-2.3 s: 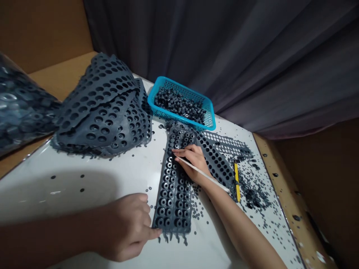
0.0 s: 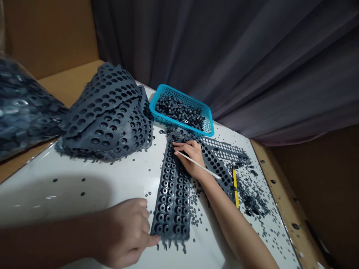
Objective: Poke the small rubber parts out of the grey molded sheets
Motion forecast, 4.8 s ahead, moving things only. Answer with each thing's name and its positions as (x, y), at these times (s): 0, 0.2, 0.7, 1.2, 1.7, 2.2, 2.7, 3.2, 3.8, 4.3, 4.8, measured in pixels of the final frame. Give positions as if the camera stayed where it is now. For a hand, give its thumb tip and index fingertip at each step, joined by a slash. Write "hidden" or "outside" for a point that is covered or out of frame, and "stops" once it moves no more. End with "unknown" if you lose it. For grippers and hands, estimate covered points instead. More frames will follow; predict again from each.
grey molded rubber sheet: (174, 192) (174, 192) (174, 192) (173, 191) (176, 189) (178, 189) (185, 184) stops
white poking stick: (198, 164) (196, 165) (195, 163) (199, 162) (223, 183) (229, 160) (222, 179) (215, 184) (217, 155) (211, 155) (210, 152)
left hand: (146, 243)/(160, 246) (146, 244)/(158, 246) (146, 244)/(158, 247) (145, 243)/(154, 247) (153, 213)/(167, 205) (176, 149)/(176, 139) (180, 147)/(172, 153) (181, 148)/(174, 150) (181, 151)/(171, 134) (182, 153)/(177, 140) (181, 153)/(177, 141)
right hand: (175, 152)/(174, 151) (174, 151)/(173, 150) (173, 151)/(173, 150) (182, 142)/(179, 142) (195, 164)/(192, 163) (206, 149)/(200, 152) (196, 159)/(195, 159) (184, 165)/(185, 163) (197, 152)/(192, 155) (190, 153)/(187, 154) (192, 150)/(188, 151)

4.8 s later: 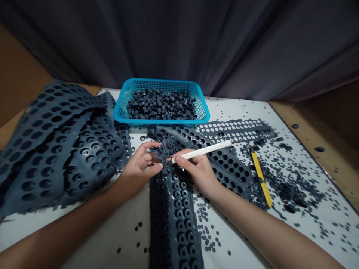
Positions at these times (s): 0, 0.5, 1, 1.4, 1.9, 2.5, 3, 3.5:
grey molded rubber sheet: (173, 209) (172, 209) (171, 213) (171, 214) stops
white poking stick: (202, 152) (209, 158) (225, 207) (219, 229) (226, 193) (220, 217) (222, 214) (324, 147)
left hand: (164, 163)/(159, 146) (164, 162)/(158, 146) (164, 165)/(160, 157) (164, 167)/(161, 159) (161, 163)/(159, 153) (163, 167)/(158, 157) (162, 167)/(159, 160) (158, 164)/(159, 149)
right hand: (175, 158)/(172, 158) (180, 161)/(179, 162) (171, 178)/(170, 176) (171, 175)/(166, 175) (175, 175)/(171, 174) (169, 179)/(166, 177) (176, 167)/(171, 165) (231, 125)/(223, 127)

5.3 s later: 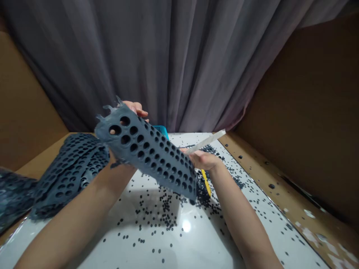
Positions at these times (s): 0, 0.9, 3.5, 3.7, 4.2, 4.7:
grey molded rubber sheet: (149, 151) (201, 160) (83, 158) stops
grey molded rubber sheet: (173, 172) (173, 172) (167, 129) (150, 128) (143, 196) (150, 215)
white poking stick: (206, 141) (274, 134) (314, 170) (218, 172) (187, 199) (210, 235)
left hand: (132, 108)/(132, 114) (177, 159)/(177, 161) (156, 128)/(159, 138) (130, 114)/(143, 118) (131, 190)/(136, 166) (105, 225)/(132, 185)
right hand: (206, 157)/(180, 159) (237, 138)/(247, 141) (292, 138)/(267, 143) (187, 150)/(198, 146) (148, 192)/(166, 172) (156, 246)/(193, 216)

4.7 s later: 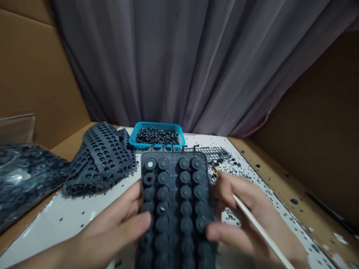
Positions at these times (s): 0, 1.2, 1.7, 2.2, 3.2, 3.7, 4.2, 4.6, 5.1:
grey molded rubber sheet: (175, 208) (168, 223) (167, 217) (166, 224) (165, 237) (166, 232) (165, 243) (165, 240) (165, 239)
white poking stick: (263, 233) (169, 201) (178, 174) outside outside outside outside outside outside
left hand: (150, 208)/(163, 175) (155, 188)/(165, 170) (151, 264)/(173, 250) outside outside outside outside outside outside
right hand: (202, 235)/(235, 213) (162, 184)/(168, 184) (178, 158)/(180, 156) (200, 260)/(193, 250) outside (200, 264)/(195, 260) outside outside outside

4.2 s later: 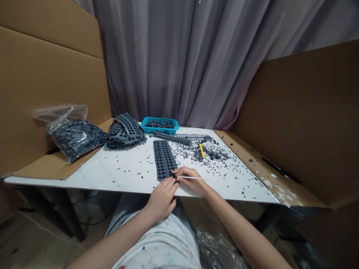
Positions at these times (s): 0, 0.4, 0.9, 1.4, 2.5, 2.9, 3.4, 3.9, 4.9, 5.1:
white poking stick: (196, 179) (196, 178) (195, 183) (194, 176) (199, 174) (197, 173) (195, 179) (194, 174) (193, 168) (194, 166)
right hand: (178, 177)/(177, 177) (177, 178)/(175, 178) (176, 177)/(173, 178) (176, 177)/(176, 177) (180, 169)/(178, 168) (179, 172)/(178, 172) (177, 172)/(176, 172) (177, 170)/(176, 170) (179, 163)/(178, 163) (179, 166)/(177, 167)

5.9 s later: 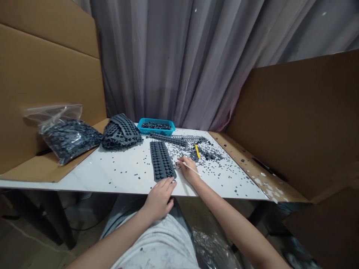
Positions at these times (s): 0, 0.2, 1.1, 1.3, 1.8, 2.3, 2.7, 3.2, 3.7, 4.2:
white poking stick: (192, 170) (189, 169) (190, 173) (190, 168) (187, 169) (184, 168) (191, 161) (185, 161) (188, 166) (182, 164)
right hand: (177, 162)/(176, 163) (173, 169)/(172, 170) (174, 165)/(173, 165) (174, 165)/(173, 165) (170, 170)/(169, 169) (168, 166)/(166, 164) (178, 156)/(176, 157) (173, 162)/(172, 164) (173, 162)/(173, 163) (169, 165)/(169, 165)

